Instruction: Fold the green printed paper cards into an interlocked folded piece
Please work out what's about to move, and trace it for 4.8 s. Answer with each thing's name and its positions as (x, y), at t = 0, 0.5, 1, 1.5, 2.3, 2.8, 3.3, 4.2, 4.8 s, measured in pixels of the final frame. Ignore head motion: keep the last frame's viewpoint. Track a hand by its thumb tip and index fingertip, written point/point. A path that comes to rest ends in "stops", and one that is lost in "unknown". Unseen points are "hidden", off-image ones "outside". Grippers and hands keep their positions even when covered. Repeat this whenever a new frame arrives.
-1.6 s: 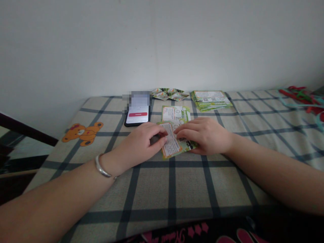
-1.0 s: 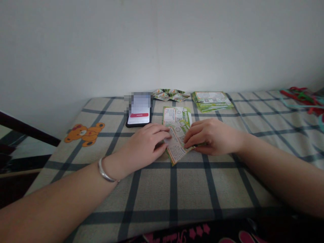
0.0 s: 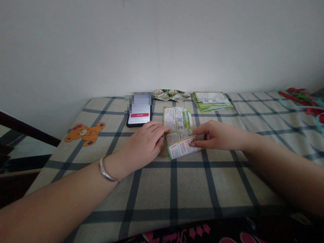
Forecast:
green printed paper card: (183, 143) (183, 141) (183, 140) (183, 141) (183, 142) (182, 141) (181, 142) (178, 139) (178, 137)
left hand: (162, 139)/(171, 131) (169, 139)/(175, 136) (170, 142)/(174, 138) (171, 144)/(175, 138) (169, 145)/(175, 135) (168, 144)/(175, 133) (168, 142)/(176, 135) (164, 135)/(166, 125) (166, 132)/(164, 126)
right hand: (190, 146)/(192, 147) (188, 139)/(192, 138) (187, 136)/(191, 132) (186, 136)/(188, 128) (184, 140)/(188, 129) (184, 140)/(188, 131) (186, 135)/(187, 133) (187, 136)/(184, 126) (187, 132)/(188, 125)

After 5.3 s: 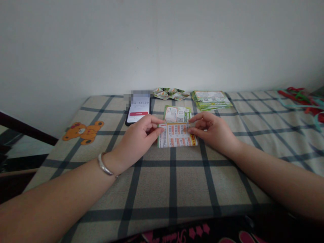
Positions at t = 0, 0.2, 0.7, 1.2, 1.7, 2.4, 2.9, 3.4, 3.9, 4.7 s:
left hand: (164, 129)/(163, 125) (165, 130)/(162, 125) (165, 129)/(163, 124) (164, 132)/(162, 131) (164, 131)/(162, 132) (165, 131)/(164, 131) (164, 132)/(167, 129) (165, 134)/(167, 136) (157, 149)/(169, 144) (159, 156)/(176, 147)
right hand: (187, 130)/(189, 123) (187, 129)/(190, 123) (187, 129)/(191, 123) (188, 131)/(188, 127) (187, 131)/(188, 129) (186, 131)/(186, 128) (186, 131)/(184, 129) (188, 132)/(181, 136) (192, 134)/(182, 136) (194, 133)/(182, 136)

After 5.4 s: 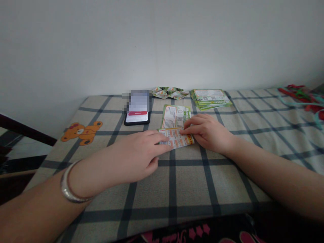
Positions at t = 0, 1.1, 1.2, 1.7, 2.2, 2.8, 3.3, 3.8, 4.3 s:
left hand: (158, 156)/(173, 149) (157, 156)/(168, 154) (157, 156)/(169, 154) (155, 155)/(170, 152) (150, 153)/(165, 153) (150, 153)/(158, 156) (158, 157)/(159, 157) (161, 157)/(170, 153) (164, 155)/(171, 151)
right hand: (193, 132)/(180, 135) (181, 153)/(172, 150) (181, 153)/(173, 150) (182, 153)/(176, 151) (187, 152)/(183, 152) (192, 152)/(188, 152) (196, 156)/(187, 153) (189, 157)/(182, 152) (191, 155)/(180, 153)

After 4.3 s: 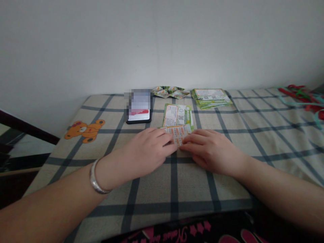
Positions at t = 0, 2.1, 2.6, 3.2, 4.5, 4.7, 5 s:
left hand: (167, 152)/(174, 149) (159, 152)/(158, 154) (169, 148)/(167, 147) (173, 147)/(171, 146) (173, 150)/(176, 149) stops
right hand: (193, 152)/(182, 150) (207, 144)/(197, 149) (195, 146)/(188, 138) (195, 144)/(194, 146) (191, 154)/(187, 150) (190, 156)/(186, 151) (191, 155)/(188, 154)

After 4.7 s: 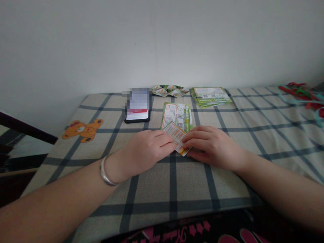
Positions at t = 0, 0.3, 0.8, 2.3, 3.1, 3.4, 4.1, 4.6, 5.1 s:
green printed paper card: (178, 138) (178, 138) (182, 140) (184, 141) (183, 142) (183, 142) (188, 142) (187, 141) (183, 142)
left hand: (170, 148)/(173, 148) (171, 150)/(174, 149) (170, 152)/(182, 154) (164, 146)/(175, 143) (163, 145)/(174, 137) (164, 145)/(174, 140) (168, 145)/(177, 138) (167, 142)/(176, 130) (170, 140)/(175, 129)
right hand: (188, 154)/(184, 149) (189, 154)/(186, 152) (194, 156)/(186, 157) (191, 142)/(187, 141) (190, 142)/(179, 137) (189, 142)/(179, 136) (191, 143)/(181, 133) (192, 137)/(186, 135) (189, 141)/(189, 138)

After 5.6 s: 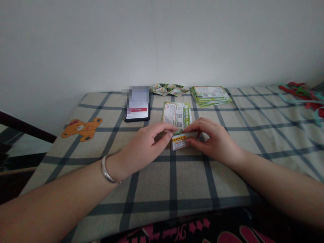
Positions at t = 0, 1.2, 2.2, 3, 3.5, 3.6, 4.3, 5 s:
left hand: (171, 135)/(177, 130) (170, 138)/(174, 130) (169, 136)/(170, 135) (169, 136)/(168, 135) (172, 139)/(169, 137) (172, 139)/(168, 137) (169, 140)/(171, 142) (158, 150)/(172, 148)

